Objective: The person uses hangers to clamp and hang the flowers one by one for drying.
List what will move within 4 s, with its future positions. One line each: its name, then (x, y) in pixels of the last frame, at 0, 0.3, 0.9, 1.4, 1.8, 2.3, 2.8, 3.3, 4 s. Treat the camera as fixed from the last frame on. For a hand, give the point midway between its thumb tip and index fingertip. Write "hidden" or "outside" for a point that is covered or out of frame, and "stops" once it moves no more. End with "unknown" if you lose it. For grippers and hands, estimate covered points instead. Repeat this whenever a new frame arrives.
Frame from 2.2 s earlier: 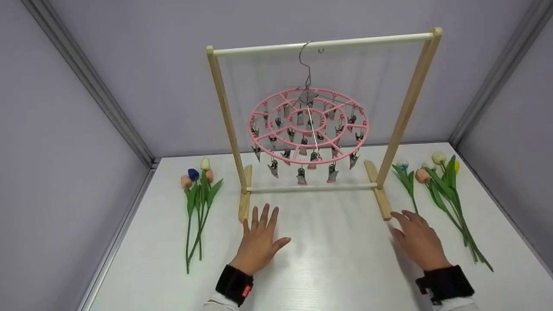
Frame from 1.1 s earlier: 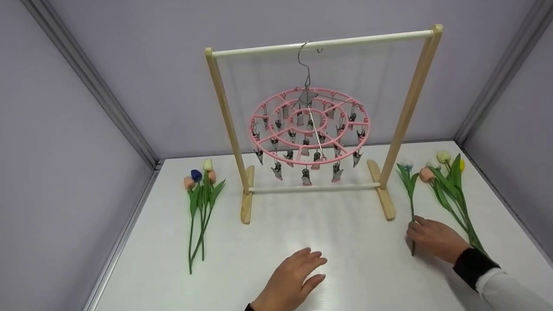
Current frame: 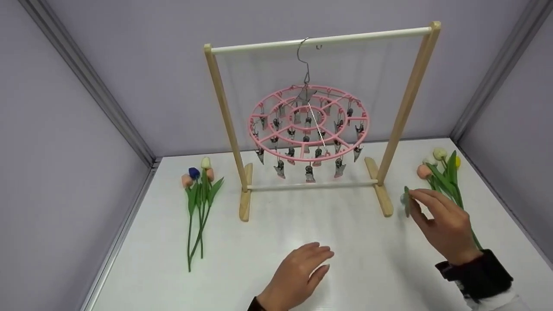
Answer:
light blue tulip: (407, 198) (392, 206) (356, 225) (335, 236) (326, 232) (313, 233) (295, 231) (258, 201) (252, 184)
left hand: (331, 257) (332, 252) (335, 227) (337, 231) (328, 232) (315, 226) (298, 216) (263, 194) (256, 175)
right hand: (408, 197) (401, 194) (362, 198) (338, 203) (343, 212) (314, 235) (298, 232) (277, 185) (263, 155)

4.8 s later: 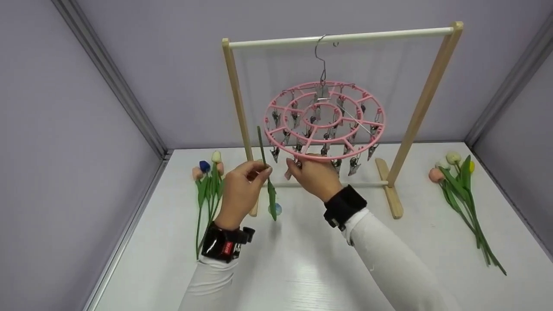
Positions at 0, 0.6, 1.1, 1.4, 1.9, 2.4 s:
light blue tulip: (267, 175) (276, 174) (282, 170) (287, 170) stops
left hand: (271, 168) (279, 165) (284, 161) (288, 161) stops
right hand: (291, 167) (298, 167) (302, 169) stops

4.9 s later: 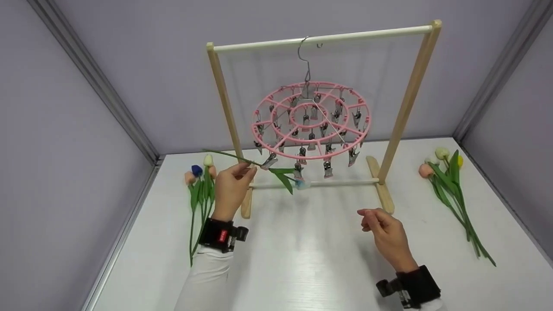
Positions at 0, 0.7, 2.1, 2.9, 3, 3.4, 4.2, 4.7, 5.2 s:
light blue tulip: (460, 207) (460, 207) (460, 201) (446, 175) (443, 175) (438, 184) (412, 209) (359, 212) (330, 221)
left hand: (255, 164) (286, 217) (308, 253) (308, 255) (308, 254) (307, 254) (305, 248) (315, 234) (337, 222)
right hand: (361, 212) (402, 215) (471, 217) (456, 188) (454, 188) (451, 191) (427, 188) (374, 195) (341, 204)

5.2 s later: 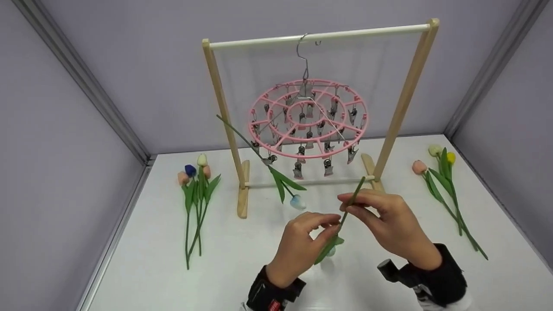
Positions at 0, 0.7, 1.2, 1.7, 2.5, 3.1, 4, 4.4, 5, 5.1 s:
light blue tulip: (340, 225) (321, 228) (307, 218) (290, 205) (287, 189) (298, 178) (301, 176) (298, 175) (287, 175) (285, 174)
left hand: (339, 222) (325, 219) (309, 212) (292, 200) (292, 186) (301, 174) (304, 171) (301, 169) (290, 168) (288, 167)
right hand: (344, 204) (326, 228) (312, 208) (291, 168) (304, 169) (315, 169) (315, 170) (316, 170) (337, 188) (341, 190)

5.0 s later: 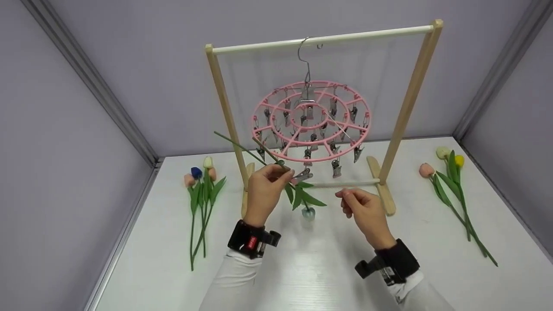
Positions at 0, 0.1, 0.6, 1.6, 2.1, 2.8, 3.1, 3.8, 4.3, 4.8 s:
cream white tulip: (461, 195) (461, 195) (461, 195) (461, 195) (461, 195) (461, 195) (462, 193) (479, 166) (474, 167) (446, 191)
left hand: (292, 171) (291, 170) (284, 169) (278, 189) (294, 231) (324, 263) (324, 264) (320, 263) (321, 265) (327, 258)
right hand: (340, 192) (344, 193) (356, 196) (398, 198) (452, 215) (467, 237) (467, 229) (500, 198) (522, 186) (490, 185)

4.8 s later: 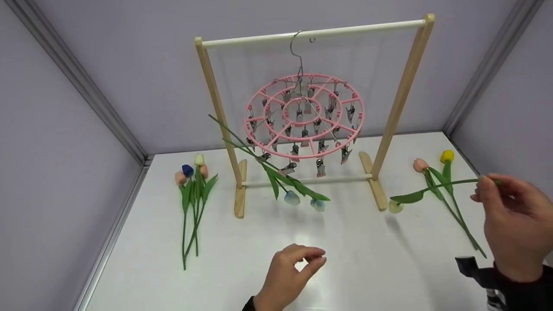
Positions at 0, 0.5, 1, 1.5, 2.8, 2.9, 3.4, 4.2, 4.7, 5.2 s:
cream white tulip: (441, 186) (394, 201) (356, 218) (334, 219) (313, 217) (311, 216) (306, 211) (302, 201) (301, 181) (308, 177)
left hand: (324, 253) (341, 232) (357, 220) (338, 220) (314, 211) (313, 209) (308, 205) (304, 193) (304, 174) (312, 170)
right hand: (481, 177) (429, 180) (373, 183) unknown

